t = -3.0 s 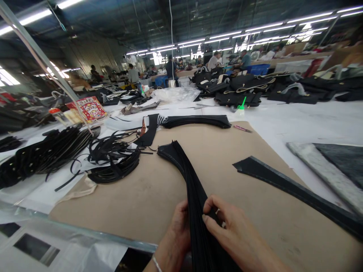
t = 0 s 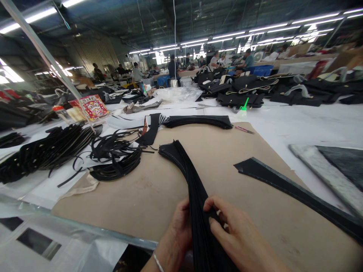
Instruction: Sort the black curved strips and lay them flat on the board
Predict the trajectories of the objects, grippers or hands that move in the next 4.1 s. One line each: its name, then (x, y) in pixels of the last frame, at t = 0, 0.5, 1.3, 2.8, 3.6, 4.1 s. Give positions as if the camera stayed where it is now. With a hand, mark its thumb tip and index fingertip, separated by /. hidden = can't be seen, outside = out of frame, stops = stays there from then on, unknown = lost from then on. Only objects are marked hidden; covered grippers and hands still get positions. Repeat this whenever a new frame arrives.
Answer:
right hand: (212, 217)/(205, 215) (214, 224)/(206, 217) (212, 219)/(204, 215) (211, 223)/(203, 222) stops

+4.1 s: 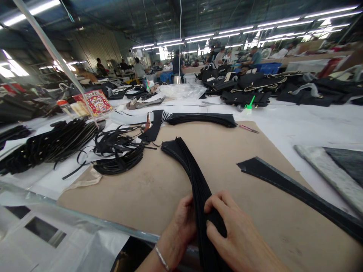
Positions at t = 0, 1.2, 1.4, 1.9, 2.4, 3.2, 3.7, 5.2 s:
stack of black curved strips: (201, 195) (202, 194) (202, 195) (202, 194) (201, 193) (203, 193) (203, 193) (210, 205)
right hand: (215, 220)/(205, 216) (209, 217)/(206, 215) (211, 218)/(207, 215) (215, 219)/(208, 214) (212, 215)/(204, 213) (207, 209)/(207, 209) (208, 211)/(208, 210) (217, 211)/(221, 199)

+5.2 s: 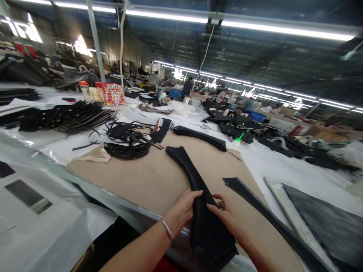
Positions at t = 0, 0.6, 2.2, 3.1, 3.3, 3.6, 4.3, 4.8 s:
stack of black curved strips: (202, 198) (215, 206) (217, 130) (206, 133) (208, 131) (207, 135) (208, 135) (205, 136)
stack of black curved strips: (201, 136) (201, 136) (201, 136) (201, 136) (202, 137) (203, 137) (207, 138) (205, 142)
left hand: (204, 193)/(206, 191) (208, 192)/(208, 194) (189, 121)/(186, 122) (185, 126)/(181, 127) (186, 122)/(183, 120) (202, 129)/(199, 133) (203, 132)/(202, 137) (202, 133)/(202, 138)
right hand: (208, 202)/(211, 197) (225, 218)/(222, 218) (239, 132)/(237, 132) (219, 136)/(218, 137) (218, 136)/(215, 135) (213, 133)/(211, 136) (212, 133)/(210, 136) (210, 134)/(206, 140)

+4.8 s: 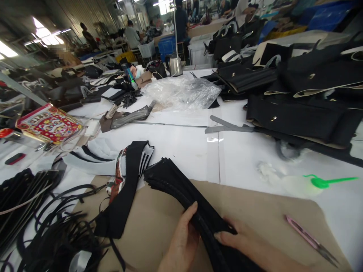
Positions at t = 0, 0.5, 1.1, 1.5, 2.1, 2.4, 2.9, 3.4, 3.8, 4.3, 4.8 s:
stack of black curved strips: (205, 218) outside outside outside outside outside outside outside outside outside outside
stack of black curved strips: (210, 213) (193, 268) outside (188, 265) outside (193, 270) (194, 268) (193, 267) stops
left hand: (196, 204)/(201, 205) (185, 263)/(187, 260) outside outside outside (185, 256)/(193, 258) (184, 237)/(188, 237) (186, 236)/(185, 231) (187, 231)/(185, 226) (189, 230)/(185, 228) (186, 230)/(188, 225)
right hand: (216, 234)/(209, 229) outside outside/(196, 265) outside/(194, 264) outside/(193, 262) outside/(195, 263) outside/(195, 265) outside/(192, 263) outside/(192, 260) outside/(192, 260) outside/(193, 257)

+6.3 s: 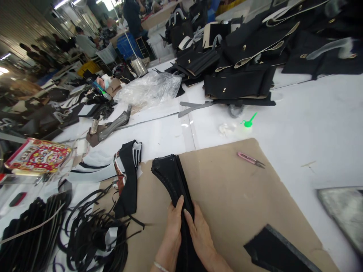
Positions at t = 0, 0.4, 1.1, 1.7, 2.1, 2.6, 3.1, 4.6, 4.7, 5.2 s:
stack of black curved strips: (187, 212) (180, 200) (184, 219) (186, 183) (186, 176) (184, 188) (179, 214) (157, 241) (154, 247) outside
stack of black curved strips: (191, 207) (186, 202) (189, 216) (186, 180) (187, 173) (185, 184) (184, 209) (164, 236) (161, 242) outside
left hand: (178, 196)/(178, 195) (180, 195)/(175, 193) (167, 192)/(172, 194) (164, 177)/(169, 183) (166, 171)/(169, 179) (165, 180)/(170, 180) (159, 196)/(171, 195) (154, 220)/(160, 213) (153, 223)/(159, 216) (141, 241)/(149, 227)
right hand: (183, 210)/(185, 200) (181, 224)/(194, 206) (192, 237)/(190, 220) (194, 183)/(191, 184) (192, 174)/(191, 178) (192, 190)/(190, 189) (192, 232)/(194, 218) (177, 265)/(173, 251) outside/(169, 259) outside

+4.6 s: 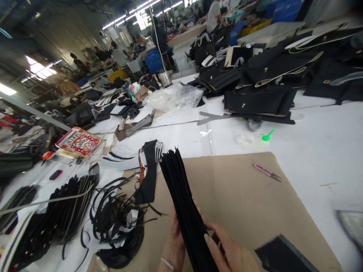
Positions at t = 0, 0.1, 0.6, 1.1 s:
stack of black curved strips: (189, 218) (188, 220) (180, 233) (169, 258)
stack of black curved strips: (194, 215) (193, 217) (186, 230) (176, 254)
left hand: (185, 203)/(190, 199) (186, 204)/(190, 200) (181, 211)/(184, 205) (171, 218)/(176, 216)
right hand: (208, 235)/(201, 229) (207, 239)/(200, 231) (200, 250)/(191, 250) outside

